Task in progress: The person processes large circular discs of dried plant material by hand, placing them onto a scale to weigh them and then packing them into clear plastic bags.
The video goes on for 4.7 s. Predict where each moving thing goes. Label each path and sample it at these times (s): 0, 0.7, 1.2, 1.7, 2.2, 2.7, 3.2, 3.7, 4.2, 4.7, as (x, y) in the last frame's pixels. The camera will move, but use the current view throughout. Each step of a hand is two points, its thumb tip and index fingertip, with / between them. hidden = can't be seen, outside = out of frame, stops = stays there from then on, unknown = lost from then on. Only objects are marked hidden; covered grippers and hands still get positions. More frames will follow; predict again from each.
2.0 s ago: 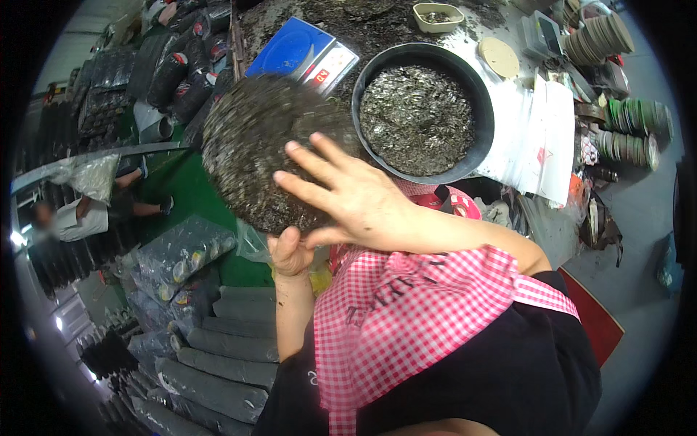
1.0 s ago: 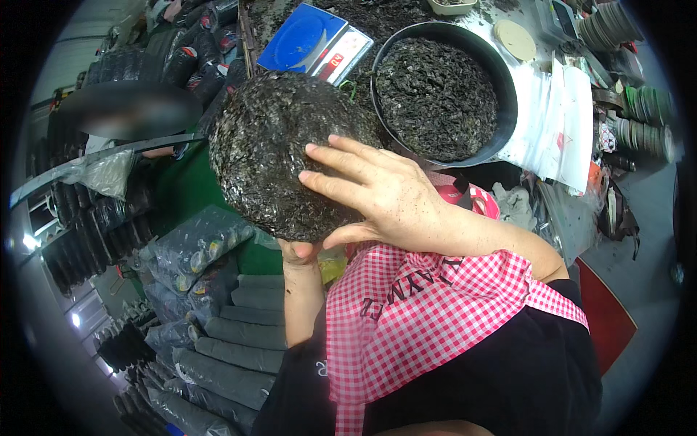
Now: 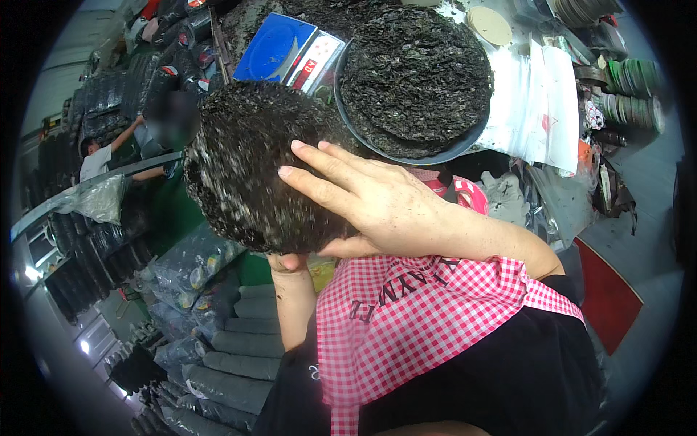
dark round seaweed disc: (270, 167) (359, 77) (402, 89) (411, 101) (405, 100) (405, 100) hidden hidden hidden hidden
stack of dark seaweed discs: hidden (332, 176) (332, 176) (336, 146) (285, 140) (257, 158) (257, 163) (247, 176) (257, 171) (261, 177)
dark round seaweed disc: hidden hidden hidden hidden hidden hidden (395, 101) (415, 98) hidden hidden
dark round seaweed disc: hidden hidden hidden hidden hidden hidden hidden (306, 114) (410, 92) hidden
left hand: (277, 256)/(280, 176) (271, 217)/(277, 151) (325, 127)/(322, 91) (327, 162)/(310, 171) (287, 172)/(260, 164) (299, 220)/(258, 179) (275, 235)/(251, 192) (269, 247)/(246, 206) (263, 240)/(250, 200) (298, 245)/(263, 197)
right hand: (331, 243)/(287, 166) (423, 117)/(439, 69) (459, 79)/(453, 46) (441, 97)/(399, 83) (340, 193)/(323, 156) (316, 208)/(278, 172) (413, 144)/(410, 96) (368, 176)/(340, 117) (422, 146)/(409, 132) (322, 218)/(276, 176)

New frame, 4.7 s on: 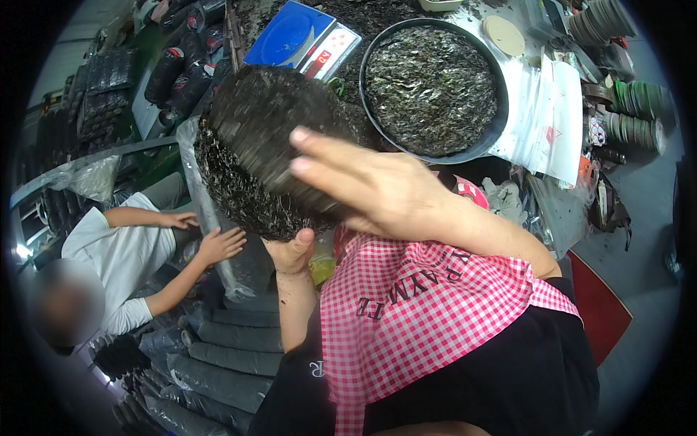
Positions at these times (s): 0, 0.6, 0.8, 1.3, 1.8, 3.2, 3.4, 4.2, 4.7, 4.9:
stack of dark seaweed discs: (274, 158) (286, 159) (273, 162) (281, 163) (265, 157) (507, 42) (431, 82) (429, 105) hidden hidden
dark round seaweed disc: (285, 136) (437, 91) hidden hidden hidden hidden hidden hidden hidden hidden
dark round seaweed disc: hidden hidden (403, 87) (430, 88) hidden hidden hidden hidden hidden hidden
left hand: (308, 232)/(272, 180) (315, 252)/(282, 185) (285, 237)/(262, 189) (299, 257)/(287, 192) (251, 235)/(241, 190) (294, 85)/(322, 47) (300, 85)/(335, 47) (422, 138)/(416, 76) (362, 94)/(353, 111) (395, 105)/(393, 109)
right hand: (339, 204)/(300, 154) (339, 228)/(297, 185) (452, 153)/(477, 77) (342, 252)/(303, 196) (471, 124)/(505, 77) (515, 131)/(522, 102) (495, 138)/(487, 95) (449, 87)/(445, 66) (492, 89)/(507, 106) (472, 99)/(476, 105)

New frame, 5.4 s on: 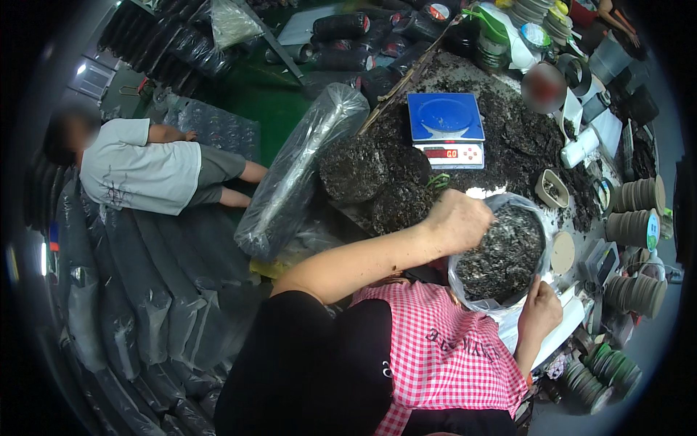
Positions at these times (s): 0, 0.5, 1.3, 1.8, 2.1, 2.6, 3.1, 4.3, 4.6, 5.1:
clear plastic bag of seaweed discs: (500, 253) (499, 251) (503, 261) (603, 261) (533, 58) (472, 73) (434, 42) (441, 56) (439, 47) (433, 51)
grey metal cylinder: (490, 258) (490, 258) (460, 252) (474, 258) (483, 254) stops
dark round seaweed disc: hidden hidden hidden hidden hidden hidden hidden (427, 19) (428, 18) outside
left hand: (489, 219)/(473, 221) (482, 195)/(464, 207) (483, 187)/(496, 197) (477, 205)/(493, 198) (446, 125)/(456, 120) (414, 94)/(427, 106) (383, 86)/(390, 93) (427, 76)/(437, 44) (428, 83)/(440, 57) (367, 21)/(363, 6)
right hand: (537, 277)/(535, 294) (540, 283)/(539, 295) (516, 246)/(517, 237) unknown

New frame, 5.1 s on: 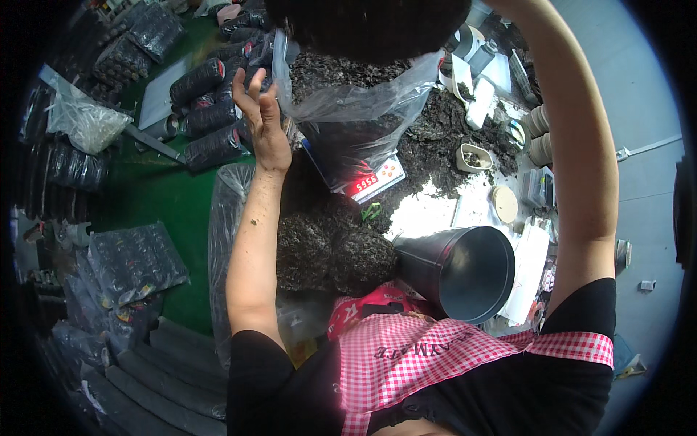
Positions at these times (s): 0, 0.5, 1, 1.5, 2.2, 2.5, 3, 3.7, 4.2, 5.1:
clear plastic bag of seaweed discs: (354, 109) (354, 109) (354, 109) (354, 109) (354, 109) (364, 82) (363, 92) (364, 103) (487, 95) (553, 269)
dark round seaweed disc: (368, 20) (348, 117) (287, 152) (242, 183) (300, 248) stops
left hand: (263, 101)/(242, 70) (172, 112)/(208, 57) (213, 135)/(183, 108) (188, 179)/(154, 156) (312, 124)/(324, 79) (321, 99)/(327, 88) (321, 94)/(336, 80) (334, 169)/(303, 156) (459, 5)/(476, 5) (542, 274)/(545, 272)
right hand: outside (366, 7)/outside (279, 74)/(293, 53) outside (351, 56)/(357, 32) (369, 66)/(386, 42) (369, 35)/outside (421, 49)/(428, 46) (570, 54)/(569, 53) (575, 265)/(580, 245)

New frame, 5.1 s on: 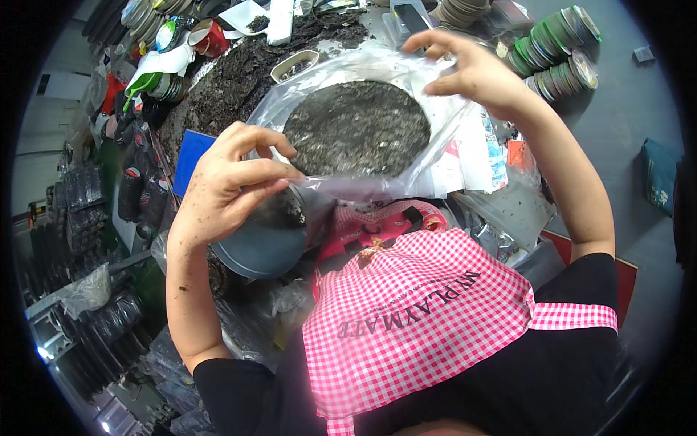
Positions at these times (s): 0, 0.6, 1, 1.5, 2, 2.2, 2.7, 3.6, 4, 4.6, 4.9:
clear plastic bag of seaweed discs: (359, 131) (372, 149) (375, 139) (399, 153) (394, 161) (377, 160) (388, 160) (382, 146) (387, 141) (379, 159) (379, 147)
left hand: (280, 180)/(284, 173) (344, 215)/(305, 168) (351, 151)/(306, 113) (375, 178)/(355, 124) (383, 170)/(367, 139) (340, 152)/(348, 139) (336, 136)/(339, 142) (364, 181)/(359, 165) (370, 184)/(338, 133) (338, 143)/(331, 158) (379, 166)/(379, 190)
right hand: (436, 80)/(414, 47) (397, 167)/(347, 134) (406, 165)/(374, 99) (444, 161)/(405, 113) (425, 176)/(379, 140) (414, 176)/(379, 146) (491, 185)/(470, 75) (362, 166)/(353, 180) (389, 186)/(384, 183) (415, 194)/(428, 192) (407, 199)/(421, 198)

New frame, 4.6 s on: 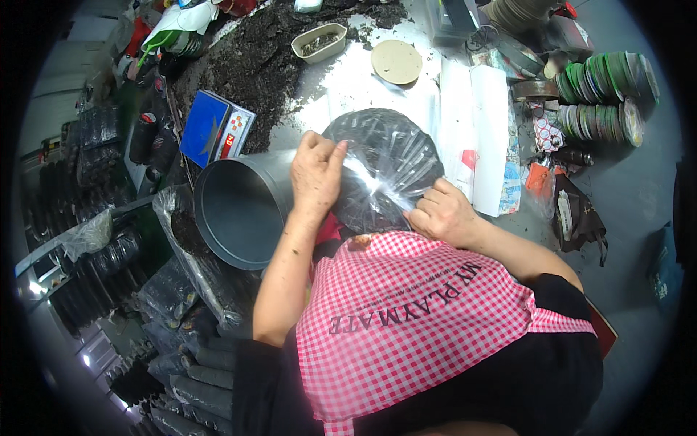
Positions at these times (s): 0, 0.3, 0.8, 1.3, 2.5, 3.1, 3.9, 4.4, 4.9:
clear plastic bag of seaweed discs: (379, 169) (378, 161) (369, 162) (370, 159) (357, 152) (369, 149) (378, 154) (374, 158) (379, 156)
left hand: (341, 141)/(332, 154) (372, 184)/(369, 204) (343, 163)/(338, 182) (367, 185)/(353, 185) (318, 127)/(324, 144) (345, 123)/(345, 141) (301, 149)/(323, 136) (376, 178)/(375, 163) (368, 175)/(371, 164)
right hand: (410, 212)/(424, 213) (395, 221)/(412, 221) (388, 219)/(393, 217) (368, 209)/(366, 201) (381, 222)/(404, 209) (372, 185)/(388, 187) (446, 134)/(424, 113) (401, 179)/(401, 163) (391, 186)/(395, 176)

